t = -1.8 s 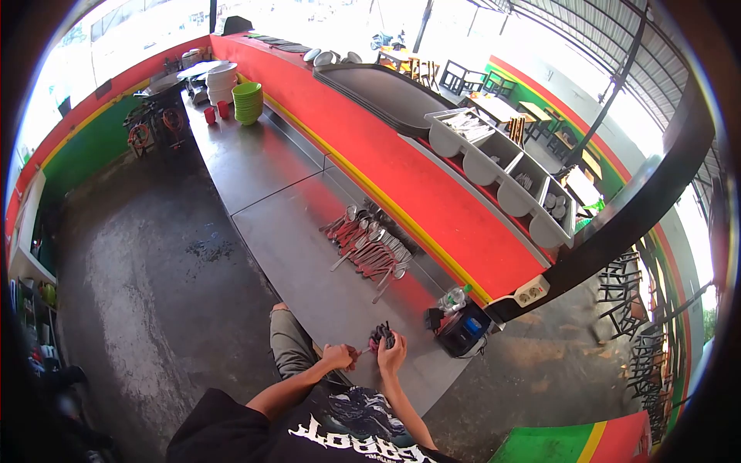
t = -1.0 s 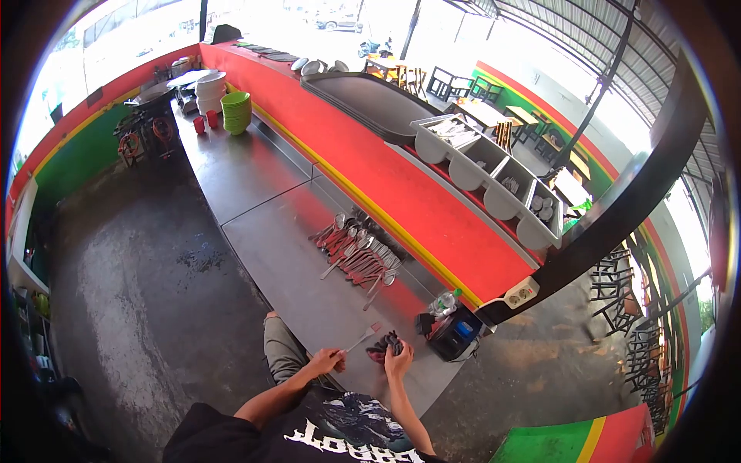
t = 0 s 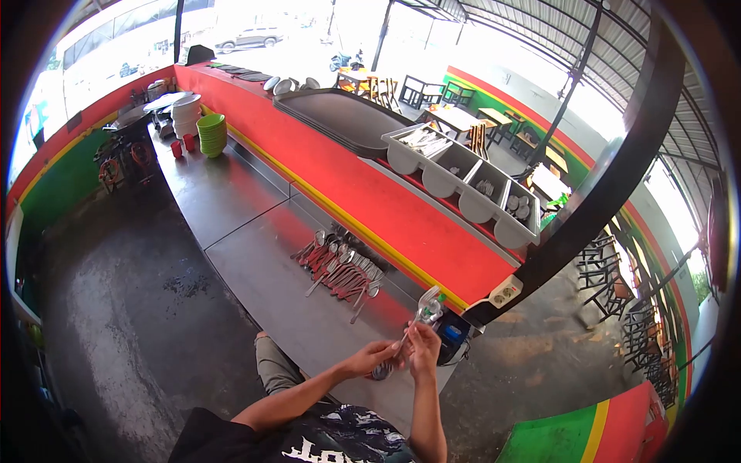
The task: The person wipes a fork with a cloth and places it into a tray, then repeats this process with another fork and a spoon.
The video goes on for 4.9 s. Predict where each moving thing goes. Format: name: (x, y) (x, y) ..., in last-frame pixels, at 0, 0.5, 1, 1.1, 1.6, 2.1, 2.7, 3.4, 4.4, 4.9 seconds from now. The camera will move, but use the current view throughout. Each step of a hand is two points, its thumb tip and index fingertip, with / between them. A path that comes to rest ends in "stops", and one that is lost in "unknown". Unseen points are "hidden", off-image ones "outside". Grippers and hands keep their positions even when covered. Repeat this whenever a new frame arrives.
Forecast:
dark cloth with pink trim: (381, 370) (381, 370) (381, 370) (381, 370) (381, 370) (381, 370) (376, 365) (375, 365) (364, 359) (347, 359)
metal fork: (408, 332) (486, 238) (501, 182) (500, 182) (498, 184) hidden hidden hidden hidden hidden
long metal spoon: (365, 303) (365, 303) (365, 303) (365, 303) (365, 303) (365, 303) (365, 303) (368, 312) (358, 353) (354, 343)
left hand: (398, 343)/(404, 356) (473, 264)/(473, 280) (492, 205)/(483, 206) (496, 198)/(487, 197) (495, 196)/(488, 196) (482, 201)/(489, 194) (353, 322)/(344, 314) (355, 326)/(349, 326) (338, 362)/(337, 364) (335, 363)/(334, 361)
right hand: (413, 327)/(410, 324) (482, 248)/(480, 243) (495, 188)/(498, 187) (496, 183)/(499, 183) (494, 189)/(499, 192) (502, 189)/(501, 190) (370, 373)/(377, 361) (370, 372)/(377, 360) (360, 366)/(366, 356) (343, 366)/(348, 355)

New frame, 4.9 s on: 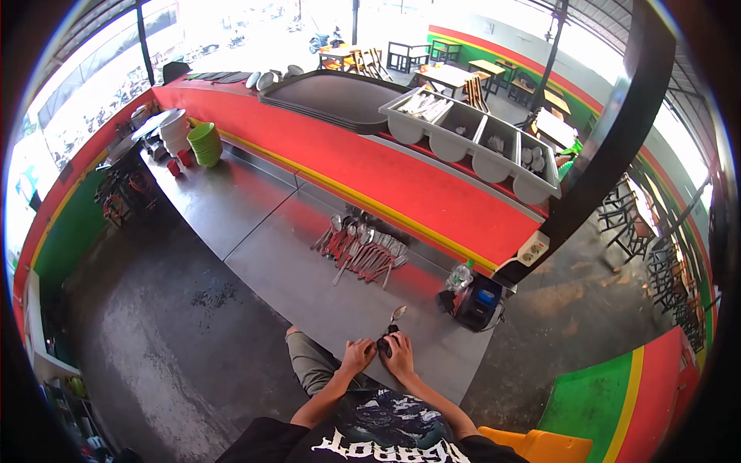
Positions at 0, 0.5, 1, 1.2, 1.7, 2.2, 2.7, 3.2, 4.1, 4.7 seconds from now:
dark cloth with pink trim: (386, 343) (377, 342) (381, 348) (392, 354) (403, 352) (403, 358) (408, 345) (442, 337) (417, 344) (431, 340)
long metal spoon: (389, 324) (377, 319) (377, 321) (380, 321) (397, 338) (401, 339) (400, 358) stops
left hand: (374, 348)/(373, 346) (372, 345)/(367, 343) (371, 341)/(368, 342) (372, 341)/(369, 343) (386, 363)/(384, 368) (388, 365)/(385, 370) (392, 372)/(390, 379) (393, 371)/(391, 378) (395, 372)/(392, 378) (393, 369)/(390, 363)
right hand: (382, 350)/(386, 338) (372, 352)/(375, 338) (378, 362)/(380, 341) (393, 364)/(396, 346) (401, 359)/(404, 346) (403, 365)/(403, 352) (409, 351)/(409, 341) (443, 340)/(448, 332) (419, 348)/(419, 338) (434, 341)/(438, 333)

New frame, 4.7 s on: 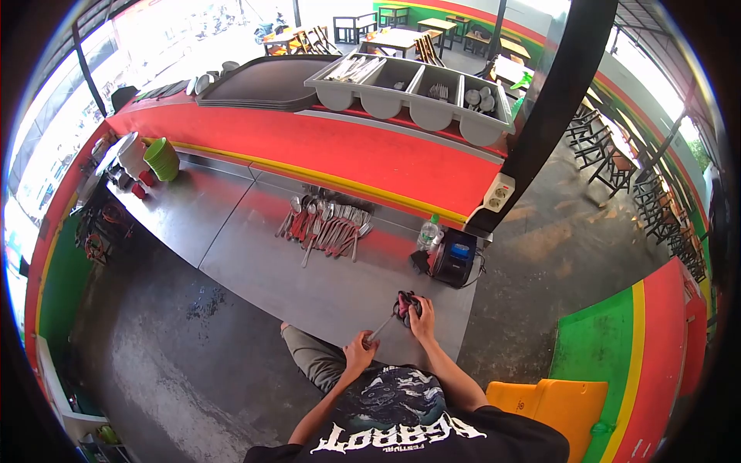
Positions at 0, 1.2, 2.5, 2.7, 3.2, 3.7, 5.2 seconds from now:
dark cloth with pink trim: (406, 306) (410, 315) (427, 307) (415, 314) (385, 315) stops
long metal spoon: (383, 325) (385, 337) (395, 327) (392, 311) (393, 308) (386, 293) (464, 98)
left hand: (376, 341)/(372, 336) (372, 351)/(374, 352) (375, 350)/(378, 353) (374, 345)/(381, 345) (378, 340)/(385, 341) (379, 334)/(387, 334) (460, 114)/(462, 121)
right hand: (411, 306)/(415, 297) (414, 315)/(415, 306) (428, 307)/(430, 298) (419, 312)/(421, 304) (398, 310)/(399, 299) (391, 314)/(381, 311) (476, 123)/(483, 108)

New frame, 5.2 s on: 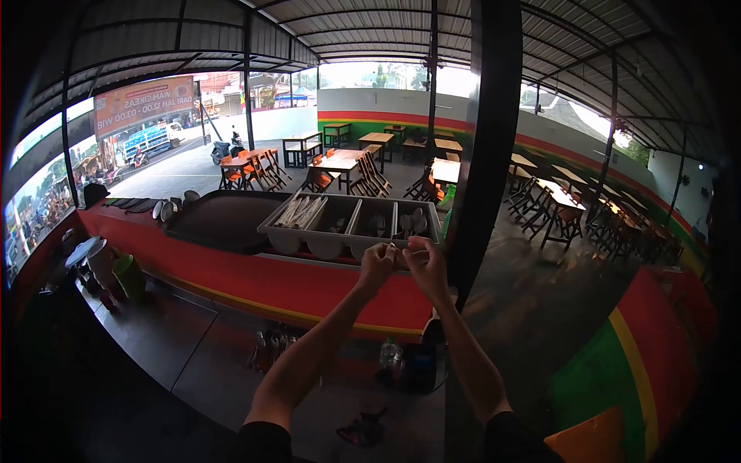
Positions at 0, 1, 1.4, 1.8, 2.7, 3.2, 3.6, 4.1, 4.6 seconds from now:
dark cloth with pink trim: (362, 429) (362, 429) (362, 429) (362, 429) (362, 429) (354, 427) (348, 414) stops
long metal spoon: (394, 231) (406, 232) (408, 226) hidden hidden hidden hidden hidden hidden
left hand: (393, 246)/(396, 251) (389, 276)/(388, 240) (385, 276)/(387, 242) (382, 273)/(385, 241) (374, 274)/(382, 241) (352, 369)/(346, 350) (330, 419)/(326, 406) (325, 379)/(318, 379) (323, 377)/(319, 382)
right hand: (405, 253)/(410, 238) (391, 246)/(399, 234) (401, 232)/(404, 234) (403, 235)/(411, 234) (387, 246)/(389, 246) (353, 434)/(355, 418) (349, 420)/(353, 407) stops

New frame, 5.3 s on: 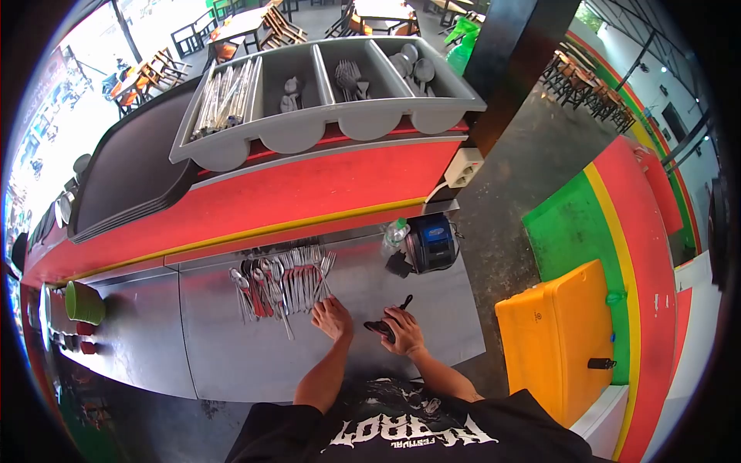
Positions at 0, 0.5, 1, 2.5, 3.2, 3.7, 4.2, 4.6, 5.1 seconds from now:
dark cloth with pink trim: (383, 328) (386, 325) (393, 318) (367, 336) (408, 308) (371, 342) (392, 317) (409, 325) (412, 326)
metal fork: (325, 280) (336, 299) (367, 324) (376, 326) (377, 329) (366, 337) (372, 331) stops
left hand: (332, 297)/(331, 305) (341, 321)/(345, 325) (361, 349)/(362, 352) (365, 351)/(362, 355) (364, 349)/(362, 357) (363, 349)/(362, 356) (363, 348)/(363, 358) (363, 352)/(360, 350) (364, 350)/(361, 356)
right hand: (384, 335)/(385, 320) (389, 332)/(390, 317) (393, 324)/(400, 310) (372, 342)/(373, 334) (409, 307)/(414, 300) (376, 345)/(378, 337) (394, 317)/(395, 310) (411, 323)/(415, 316) (416, 323)/(419, 319)

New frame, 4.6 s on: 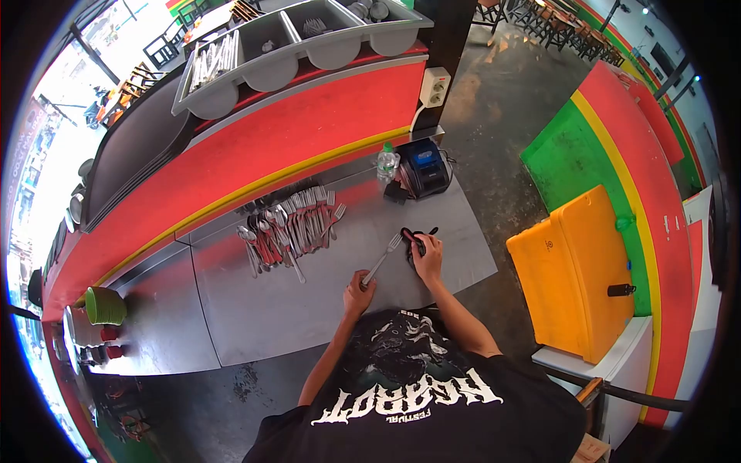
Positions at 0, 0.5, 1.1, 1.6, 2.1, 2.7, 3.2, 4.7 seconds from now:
dark cloth with pink trim: (412, 243) (416, 246) (380, 257) (424, 219) (377, 262) (409, 236) (373, 289) (401, 274)
metal fork: (381, 260) (380, 258) (382, 268) (386, 263) (378, 281) (389, 261) (385, 267) (353, 73)
left hand: (372, 279)/(369, 278) (373, 278)/(371, 286) (375, 280)/(376, 287) (376, 282)/(375, 291) (377, 284)/(377, 292) (376, 283)/(376, 292) (373, 286)/(373, 291) (358, 103)/(376, 116)
right hand: (414, 243)/(417, 235) (420, 242)/(422, 239) (383, 262)/(382, 256) (423, 210)/(427, 206) (381, 271)/(377, 264) (412, 233)/(415, 227) (376, 292)/(372, 285) (357, 84)/(349, 98)

